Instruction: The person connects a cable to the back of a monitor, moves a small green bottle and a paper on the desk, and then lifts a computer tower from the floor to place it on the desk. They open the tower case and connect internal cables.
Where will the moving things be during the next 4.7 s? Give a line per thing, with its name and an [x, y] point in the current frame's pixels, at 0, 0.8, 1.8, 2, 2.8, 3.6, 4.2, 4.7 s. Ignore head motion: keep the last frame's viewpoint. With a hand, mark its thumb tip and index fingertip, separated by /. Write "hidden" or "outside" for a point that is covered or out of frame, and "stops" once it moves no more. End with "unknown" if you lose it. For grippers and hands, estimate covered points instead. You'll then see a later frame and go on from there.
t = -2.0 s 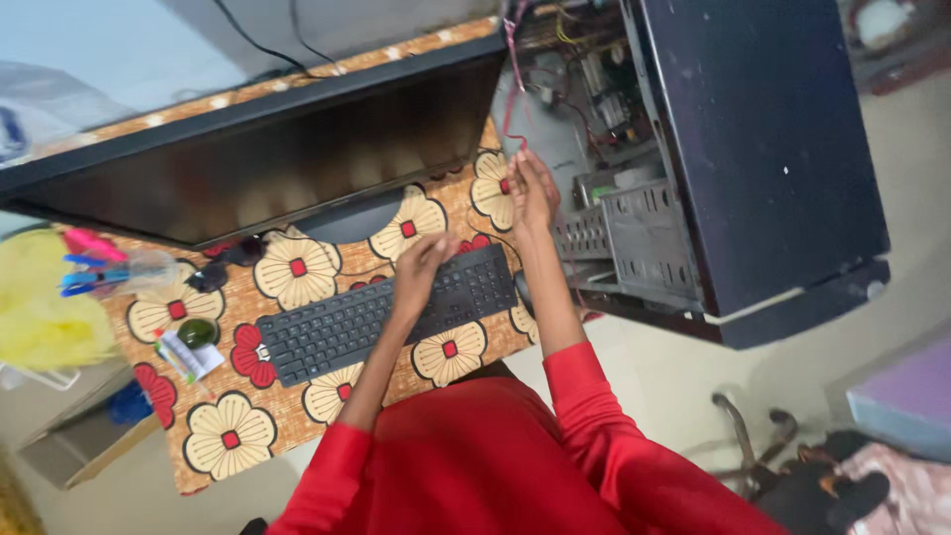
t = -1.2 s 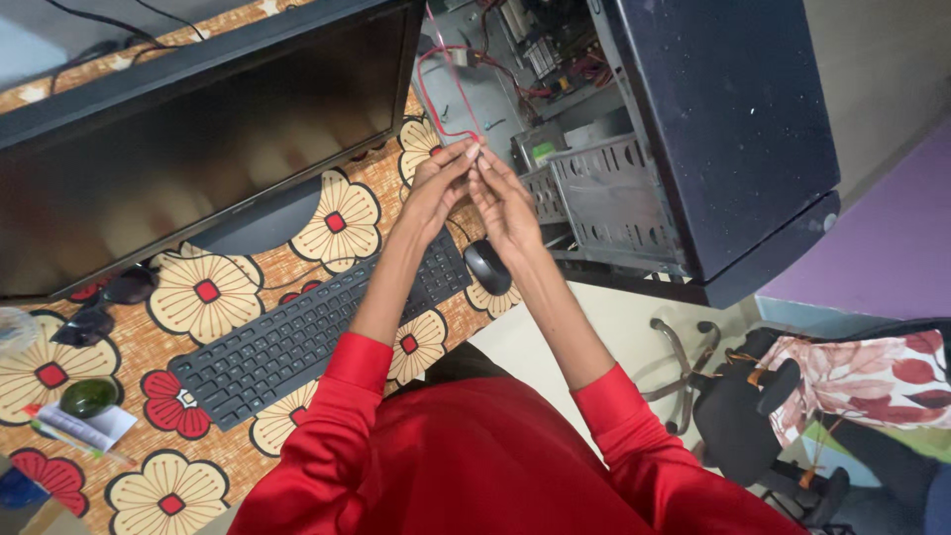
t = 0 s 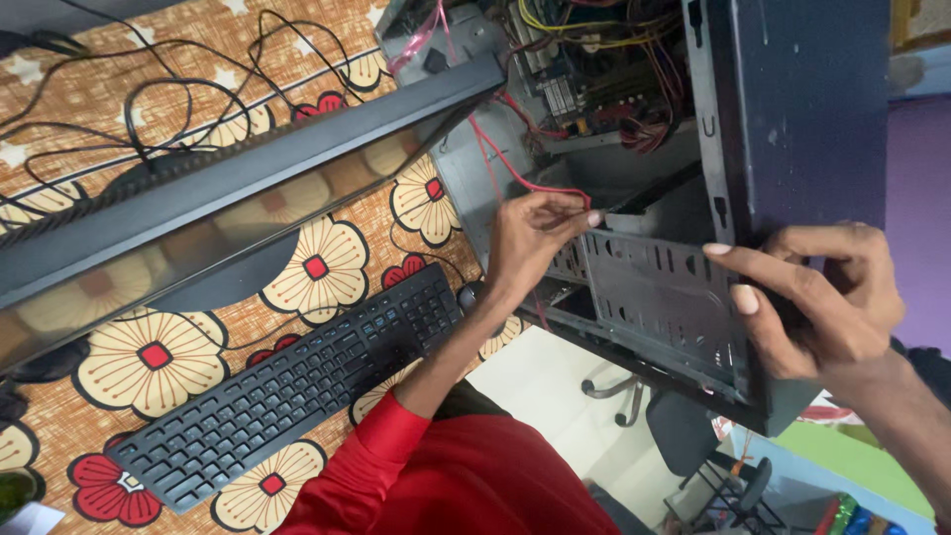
red internal computer cable: [514, 174] [501, 172] [473, 174] [461, 168] [484, 190] hidden hidden hidden
left hand: [597, 218]/[586, 204] [586, 212]/[582, 203] [554, 203]/[556, 188] [543, 198]/[544, 184] [523, 244]/[519, 249] [291, 326]/[286, 306] outside outside
right hand: [744, 281]/[732, 248] [748, 276]/[735, 242] [735, 263]/[723, 239] [742, 269]/[734, 245] [561, 388]/[567, 366] [387, 280]/[384, 246] [425, 427]/[392, 387] unknown

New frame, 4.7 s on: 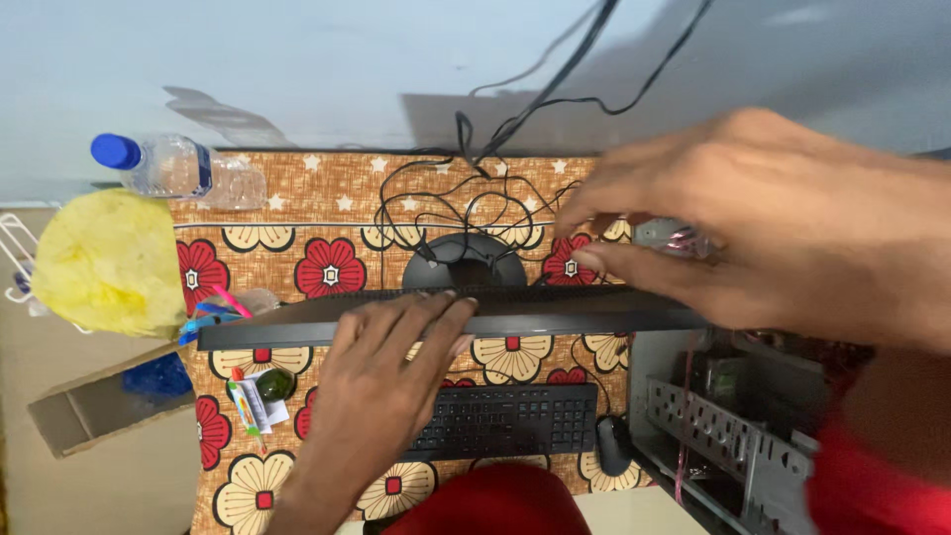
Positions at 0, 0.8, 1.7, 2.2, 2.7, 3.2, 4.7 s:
black USB cable: [498, 201] [460, 211] [429, 210] [503, 192] [638, 132] [778, 25] [924, 257]
left hand: [460, 348]/[459, 300] [465, 360]/[450, 318] [454, 382]/[448, 338] [439, 329]/[462, 301] [483, 326]/[488, 289] [691, 248]/[717, 203] outside
right hand: [591, 269]/[555, 224] [506, 212]/[470, 210] [426, 205]/[427, 195] [540, 231]/[517, 212] [712, 257]/[692, 216] [893, 170]/[893, 138] outside

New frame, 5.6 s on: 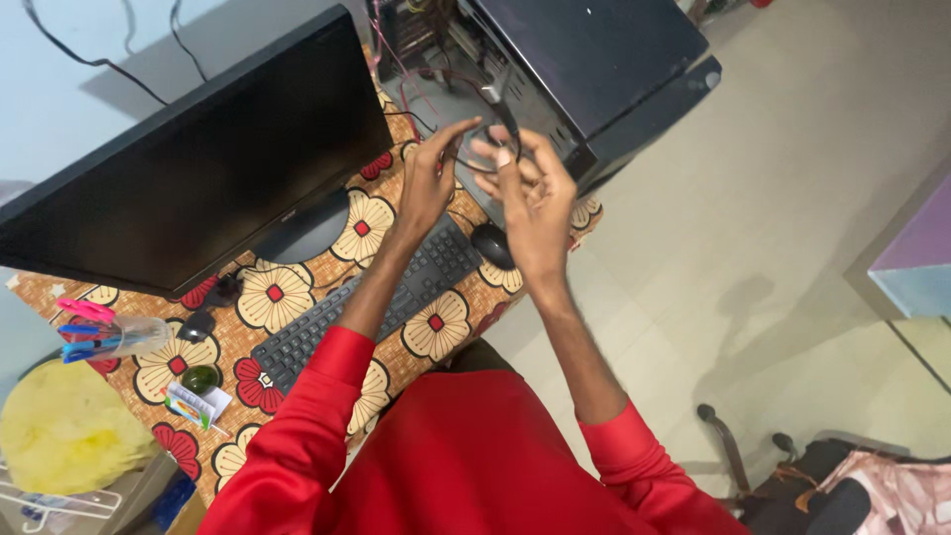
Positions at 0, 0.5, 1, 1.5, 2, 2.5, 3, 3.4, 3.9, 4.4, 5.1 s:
black USB cable: [508, 156] [573, 228] [643, 282] [646, 270] [649, 263] [646, 255] [621, 256] [604, 256] [602, 284] [581, 297] [591, 249]
left hand: [457, 144]/[474, 114] [502, 229]/[519, 208] [558, 282]/[583, 241] [633, 315]/[642, 274] [630, 303]/[642, 260] [624, 300]/[632, 257] [611, 293]/[611, 245] [605, 278]/[610, 242] [598, 307]/[604, 269] [597, 305]/[607, 265] [548, 220]/[576, 181]
right hand: [503, 150]/[496, 129] [594, 247]/[575, 235] [644, 282]/[629, 276] [653, 275]/[637, 269] [656, 259]/[641, 257] [649, 258]/[631, 253] [621, 255]/[603, 251] [599, 252]/[584, 248] [603, 282]/[590, 275] [588, 296]/[579, 289] [599, 253]/[583, 243]

